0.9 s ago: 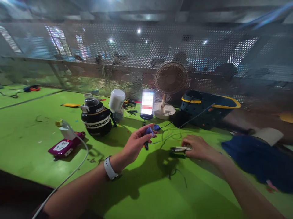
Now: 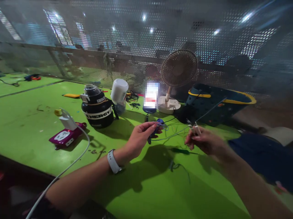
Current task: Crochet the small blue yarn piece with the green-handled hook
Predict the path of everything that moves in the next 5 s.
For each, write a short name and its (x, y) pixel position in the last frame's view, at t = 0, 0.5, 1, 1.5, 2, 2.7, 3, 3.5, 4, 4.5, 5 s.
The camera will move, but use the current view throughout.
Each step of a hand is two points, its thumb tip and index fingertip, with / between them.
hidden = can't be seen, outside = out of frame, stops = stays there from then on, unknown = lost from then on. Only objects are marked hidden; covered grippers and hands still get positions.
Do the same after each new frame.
white thread snips: (196, 130) (184, 139) (179, 143) (179, 142) (185, 139) (197, 132) (188, 133) (175, 140) (178, 136) (191, 131) (214, 125)
small blue crochet piece: (157, 127) (156, 126) (158, 127) (160, 131) (166, 140) (165, 139) (165, 141) (170, 145) (155, 140) (149, 131) (150, 133)
long pale blue yarn strand: (186, 130) (192, 128) (191, 128) (194, 127) (202, 125) (196, 130) (201, 127) (199, 136) (197, 135) (178, 134) (193, 127)
left hand: (159, 125)/(160, 125) (158, 125)/(159, 122) (160, 126)/(161, 124) (165, 131)/(165, 127) (169, 139)/(170, 136) (167, 138)/(169, 137) (169, 144)/(172, 139) (172, 147)/(174, 149) (159, 130)/(162, 134) (155, 123)/(153, 125) (157, 127)/(155, 131)
right hand: (192, 138)/(190, 137) (181, 133)/(176, 144) (177, 133)/(171, 146) (176, 134)/(171, 146) (184, 129)/(177, 141) (198, 126)/(187, 132) (182, 137)/(176, 129) (171, 144)/(169, 146) (172, 138)/(167, 141) (180, 132)/(180, 134) (201, 121)/(205, 125)

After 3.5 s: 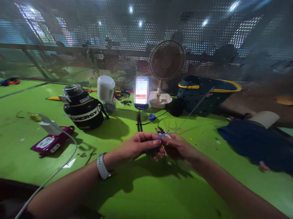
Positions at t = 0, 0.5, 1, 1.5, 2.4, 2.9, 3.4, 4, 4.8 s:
white thread snips: (164, 134) (167, 130) (179, 123) (202, 115) (223, 116) (169, 137) (183, 126) (185, 126) (177, 127)
small blue crochet piece: (158, 140) (142, 136) (138, 128) (139, 130) (142, 136) (156, 143) (163, 135) (171, 140) (162, 135)
long pale blue yarn strand: (179, 128) (176, 127) (165, 127) (182, 119) (184, 119) (194, 128) stops
left hand: (159, 142)/(162, 144) (145, 126)/(149, 130) (143, 119)/(142, 122) (146, 123)/(145, 127) (150, 130)/(150, 135) (160, 145)/(157, 131) (160, 142)/(161, 133) (158, 134)/(166, 140) (161, 141)/(160, 141)
right hand: (160, 139)/(159, 140) (160, 132)/(157, 136) (169, 126)/(170, 127) (189, 112)/(194, 116) (213, 109)/(214, 108) (158, 140)/(158, 134) (168, 125)/(169, 127) (170, 125)/(171, 128) (169, 125)/(166, 131)

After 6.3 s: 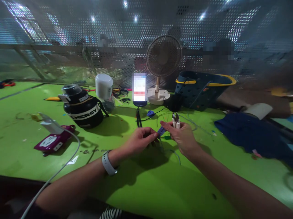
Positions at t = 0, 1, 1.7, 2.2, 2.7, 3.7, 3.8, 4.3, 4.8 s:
white thread snips: (176, 122) (169, 122) (174, 120) (172, 121) (169, 119) (167, 120) (166, 119) (164, 121) (164, 122)
small blue crochet piece: (161, 131) (156, 129) (159, 129) (159, 129) (156, 128) (155, 126) (153, 128) (153, 127) (155, 127)
left hand: (161, 134)/(157, 139) (157, 132)/(157, 130) (158, 133)/(158, 139) (159, 133)/(156, 128) (158, 135)/(156, 134) (155, 127)/(156, 131) (153, 124)/(154, 130) (151, 126)/(150, 132) (151, 126)/(150, 132)
right hand: (161, 122)/(167, 128) (157, 125)/(160, 127) (161, 122)/(166, 125) (158, 126)/(163, 129) (154, 122)/(159, 125) (152, 124)/(158, 125) (151, 122)/(158, 124) (152, 124)/(156, 126) (154, 126)/(156, 126)

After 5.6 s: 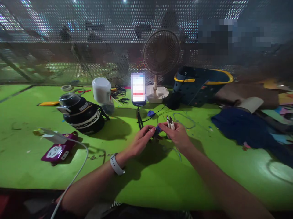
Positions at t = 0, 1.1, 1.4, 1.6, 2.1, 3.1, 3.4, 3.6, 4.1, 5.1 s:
white thread snips: (170, 123) (165, 129) (165, 129) (166, 128) (171, 110) (167, 121) (163, 119) (163, 119) (165, 119) (163, 121)
small blue crochet piece: (157, 130) (151, 128) (150, 128) (149, 127) (141, 120) (144, 121) (144, 122) (144, 122) (143, 122) (143, 124)
small blue crochet piece: (151, 114) (151, 114) (151, 114) (151, 114) (151, 114) (159, 116) (153, 122) (153, 123) (153, 124) (150, 125)
left hand: (158, 131)/(158, 134) (150, 125)/(149, 127) (148, 122)/(147, 124) (147, 121)/(149, 124) (143, 117)/(142, 118) (146, 120)/(145, 120) (147, 121)/(147, 121) (148, 121)/(147, 122) (148, 122)/(147, 123) (148, 127)/(145, 118)
right hand: (158, 125)/(160, 127) (153, 133)/(154, 135) (154, 133)/(155, 134) (154, 132)/(155, 133) (161, 112)/(162, 113) (160, 117)/(159, 120) (156, 122)/(158, 123) (155, 122)/(157, 123) (153, 124)/(157, 123) (154, 122)/(155, 126)

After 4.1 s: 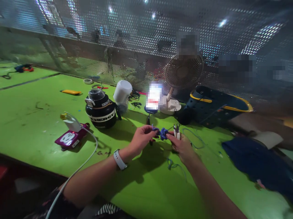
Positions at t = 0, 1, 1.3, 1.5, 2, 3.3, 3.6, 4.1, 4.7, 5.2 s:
white thread snips: (177, 133) (176, 134) (191, 136) (186, 139) (185, 142) (188, 143) (179, 144) (178, 135) stops
small blue crochet piece: (155, 130) (154, 132) (157, 140) (160, 142) (164, 140) (160, 138) (158, 139) (158, 134) (160, 135) (157, 134)
small blue crochet piece: (163, 134) (161, 134) (166, 139) (167, 142) (169, 142) (167, 140) (165, 141) (164, 138) (166, 139) (164, 136)
left hand: (160, 132)/(158, 131) (159, 136)/(157, 126) (158, 141)/(162, 125) (159, 142)/(166, 133) (162, 143)/(164, 143) (162, 141)/(164, 136) (160, 141)/(163, 136) (163, 138)/(161, 134) (166, 141)/(162, 136) (163, 138)/(160, 134)
right hand: (165, 134)/(167, 134) (167, 132)/(166, 137) (179, 132)/(176, 135) (175, 135)/(173, 137) (172, 138)/(173, 138) (172, 145)/(173, 131) (167, 150)/(165, 137) (167, 139)/(167, 137) (166, 136)/(167, 136) (169, 133)/(168, 137)

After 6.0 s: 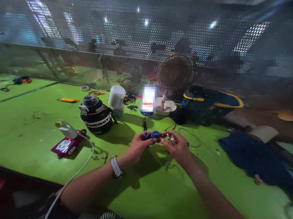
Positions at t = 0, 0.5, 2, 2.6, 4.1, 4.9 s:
white thread snips: (171, 139) (171, 147) (172, 133) (172, 132) (171, 134) (168, 138)
left hand: (159, 140)/(155, 135) (156, 141)/(156, 136) (156, 137)/(154, 134) (151, 131)/(153, 134) (155, 136)/(153, 129) (156, 143)/(151, 121)
right hand: (161, 139)/(162, 137) (162, 146)/(164, 133) (158, 137)/(162, 128) (161, 137)/(163, 128) (160, 138)/(162, 127) (159, 144)/(159, 128)

